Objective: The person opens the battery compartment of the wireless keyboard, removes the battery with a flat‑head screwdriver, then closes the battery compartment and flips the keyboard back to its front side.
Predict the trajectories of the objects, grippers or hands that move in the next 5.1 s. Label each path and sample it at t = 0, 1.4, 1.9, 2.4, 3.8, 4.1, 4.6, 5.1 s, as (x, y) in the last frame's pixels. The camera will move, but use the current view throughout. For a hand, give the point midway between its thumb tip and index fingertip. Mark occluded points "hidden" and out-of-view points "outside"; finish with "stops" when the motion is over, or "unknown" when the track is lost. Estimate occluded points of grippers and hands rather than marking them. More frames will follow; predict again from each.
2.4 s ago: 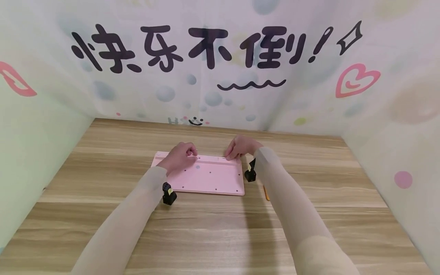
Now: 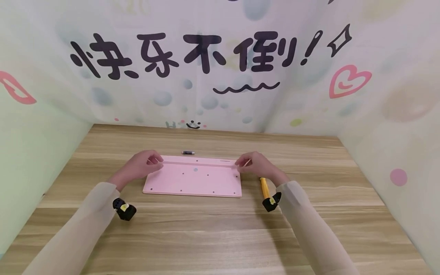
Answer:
pink wireless keyboard: (194, 176) (193, 176) (194, 175) (193, 174) (195, 164) (195, 162) (194, 157) (194, 156)
left hand: (162, 164) (155, 171) (153, 170) (152, 170) (153, 158) (154, 153) (153, 146) (153, 141)
right hand: (236, 168) (233, 175) (233, 174) (233, 172) (236, 161) (236, 160) (234, 159) (232, 160)

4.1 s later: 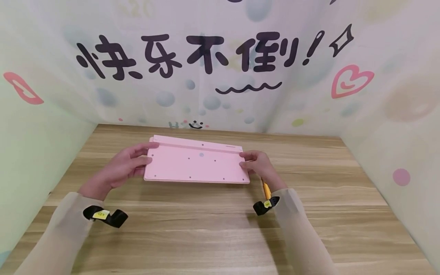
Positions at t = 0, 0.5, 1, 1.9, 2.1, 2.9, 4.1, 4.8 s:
pink wireless keyboard: (198, 161) (197, 157) (197, 155) (195, 153) (195, 153) (195, 151) (195, 135) (202, 130)
left hand: (157, 152) (156, 145) (157, 140) (155, 134) (156, 133) (157, 131) (174, 113) (193, 100)
right hand: (239, 159) (236, 158) (234, 160) (227, 167) (223, 168) (206, 175) (209, 159) (213, 154)

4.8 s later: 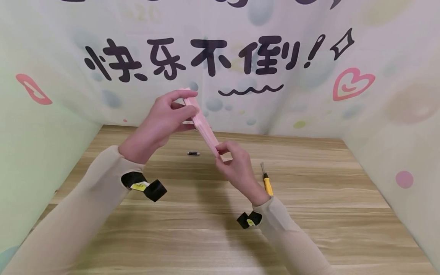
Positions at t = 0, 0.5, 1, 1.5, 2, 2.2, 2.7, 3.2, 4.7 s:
pink wireless keyboard: (206, 131) (213, 132) (218, 133) (223, 133) (227, 131) (228, 131) (232, 128) (235, 124) (233, 128)
left hand: (197, 101) (212, 94) (222, 91) (226, 88) (222, 97) (222, 109) (209, 132) (198, 148) (190, 157)
right hand: (216, 154) (220, 150) (226, 149) (230, 147) (234, 147) (235, 146) (238, 142) (240, 140) (254, 125)

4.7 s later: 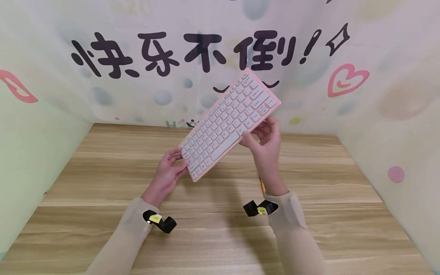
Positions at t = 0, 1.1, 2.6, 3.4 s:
pink wireless keyboard: (229, 126) (212, 144) (201, 173) (200, 174)
left hand: (185, 155) (162, 153) (157, 166) (159, 165)
right hand: (250, 123) (257, 133) (247, 177) (244, 178)

